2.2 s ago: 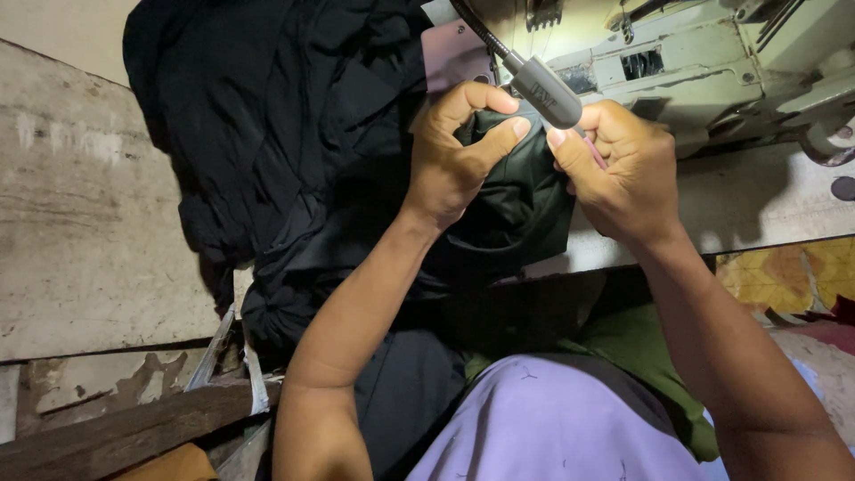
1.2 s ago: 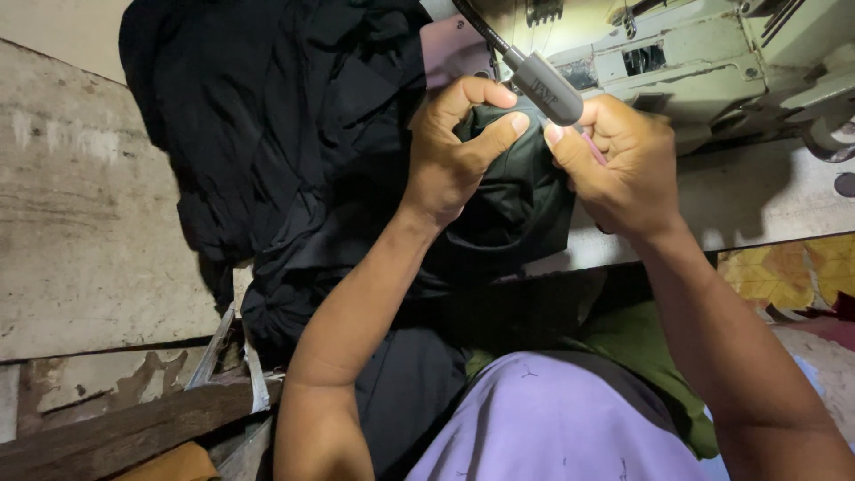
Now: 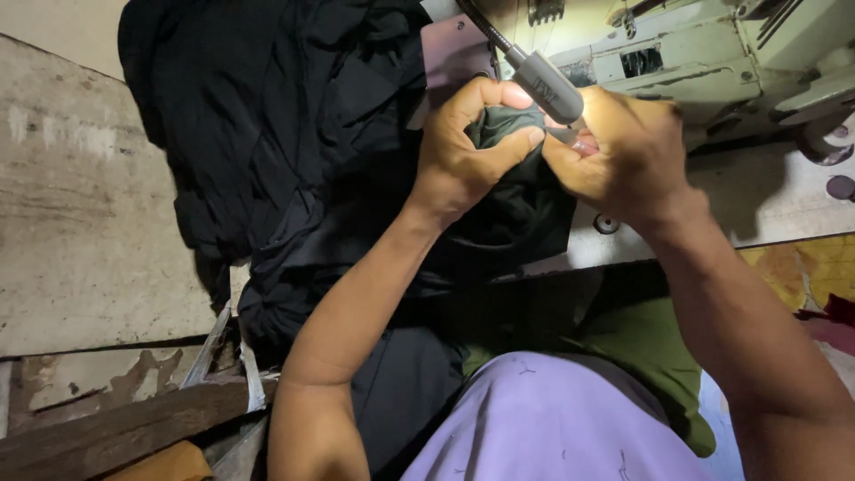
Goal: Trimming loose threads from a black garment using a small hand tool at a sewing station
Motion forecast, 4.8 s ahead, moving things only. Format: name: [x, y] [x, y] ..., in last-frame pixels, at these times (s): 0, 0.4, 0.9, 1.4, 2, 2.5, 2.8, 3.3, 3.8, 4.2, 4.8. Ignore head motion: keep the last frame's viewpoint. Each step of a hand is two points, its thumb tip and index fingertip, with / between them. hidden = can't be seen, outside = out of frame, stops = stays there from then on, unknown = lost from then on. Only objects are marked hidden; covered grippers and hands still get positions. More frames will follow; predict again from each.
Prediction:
black garment: [510, 207] [511, 211] [512, 212] [515, 213] [515, 216] [506, 204] [506, 202] [511, 200] [512, 204] [518, 226] [507, 217]
pink thread snips: [577, 139] [580, 138] [619, 125] [587, 140] [618, 139] [622, 139] [600, 144] [626, 133] [614, 139] [613, 173] [598, 160]
left hand: [535, 133]/[524, 114] [535, 137]/[533, 115] [531, 143]/[525, 109] [535, 147]/[531, 113] [524, 161]/[530, 133] [508, 128]/[514, 118] [515, 114]/[515, 123] [515, 108]/[521, 121] [521, 115]/[522, 126] [565, 154]/[562, 138] [520, 146]/[523, 134]
right hand: [564, 126]/[577, 126] [561, 127]/[583, 119] [597, 120]/[591, 107] [580, 131]/[596, 139] [600, 117]/[604, 125] [572, 125]/[576, 112] [543, 136]/[586, 147] [574, 120]/[584, 120] [574, 134]/[591, 149] [589, 168]/[576, 163] [598, 151]/[586, 144]

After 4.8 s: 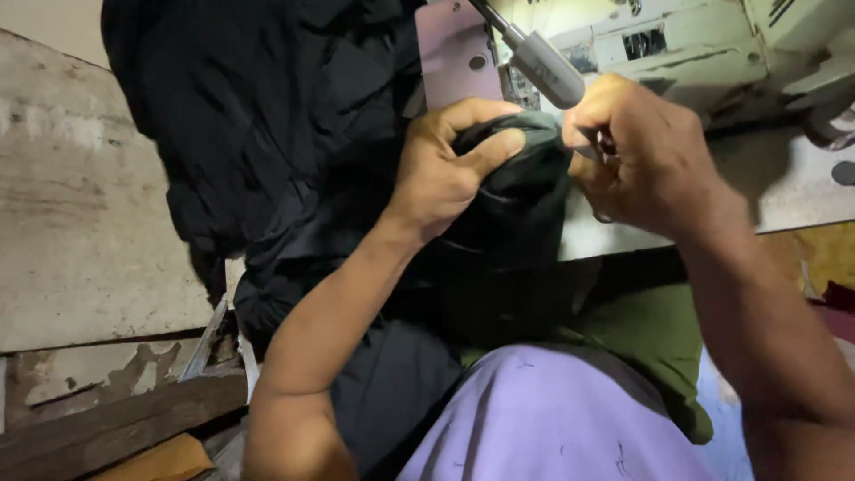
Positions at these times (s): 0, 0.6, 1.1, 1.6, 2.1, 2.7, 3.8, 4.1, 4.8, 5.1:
black garment: [505, 207] [503, 190] [506, 189] [515, 204] [524, 206] [525, 204] [515, 197] stops
pink thread snips: [598, 147] [634, 135] [619, 117] [645, 101] [641, 114] [642, 114] [633, 119] [626, 130] [648, 125] [687, 117]
left hand: [519, 134]/[521, 121] [480, 87]/[482, 96] [494, 91]/[491, 90] [489, 135]/[498, 128] [513, 111]/[520, 118] [535, 113]/[526, 122] [519, 104]/[524, 114] [535, 109]/[535, 128] [504, 119]/[509, 139] [510, 121]/[518, 138]
right hand: [599, 137]/[587, 131] [617, 108]/[615, 116] [567, 108]/[593, 126] [582, 89]/[582, 79] [576, 93]/[573, 92] [581, 95]/[585, 85] [571, 101]/[571, 112] [571, 107]/[580, 105] [599, 97]/[599, 100] [658, 112]/[663, 111]

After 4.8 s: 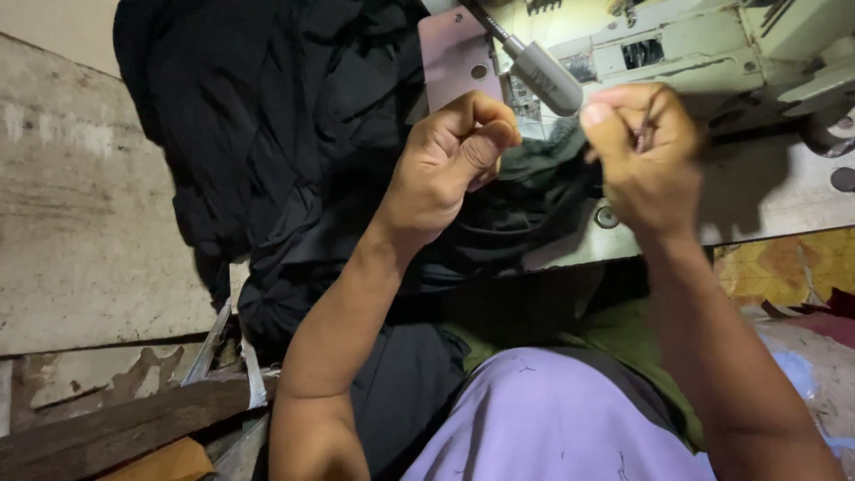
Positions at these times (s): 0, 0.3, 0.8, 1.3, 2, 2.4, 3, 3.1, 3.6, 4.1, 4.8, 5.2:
black garment: [512, 207] [514, 209] [521, 222] [505, 219] [535, 229] [525, 215] [508, 205] [516, 205] [535, 195] [538, 198] [527, 211] [535, 215]
pink thread snips: [644, 132] [682, 125] [622, 144] [646, 198] [640, 209] [640, 132] [612, 120] [621, 116] [651, 96] [640, 106] [622, 198] [679, 107]
left hand: [503, 127]/[508, 146] [509, 129]/[517, 145] [535, 153]/[537, 169] [221, 226]/[234, 232] [482, 223]/[497, 199] [473, 148]/[484, 131] [449, 125]/[455, 108] [488, 137]/[485, 115] [513, 109]/[511, 105] [522, 114]/[509, 103] [518, 134]/[508, 111] [539, 161]/[522, 142]
right hand: [596, 105]/[596, 108] [654, 120]/[659, 118] [594, 158]/[608, 120] [581, 227]/[586, 181] [593, 198]/[607, 187] [592, 134]/[597, 153] [563, 129]/[562, 143] [564, 117]/[570, 153] [593, 95]/[618, 126] [583, 123]/[584, 117] [566, 169]/[563, 179] [626, 89]/[613, 123]

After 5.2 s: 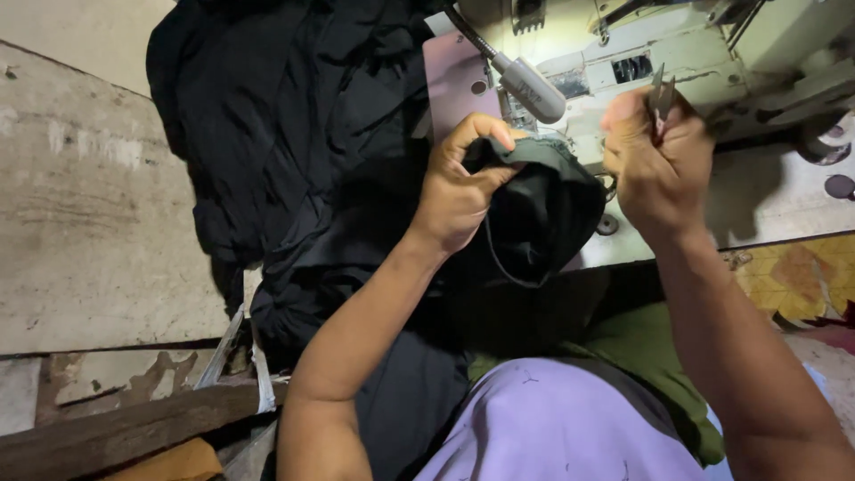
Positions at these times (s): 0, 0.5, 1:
pink thread snips: [659, 115] [628, 143] [616, 125]
left hand: [531, 167]/[514, 149] [515, 157]/[500, 146] [511, 127]/[513, 126]
right hand: [609, 99]/[600, 131] [580, 140]/[589, 143] [575, 123]/[575, 155]

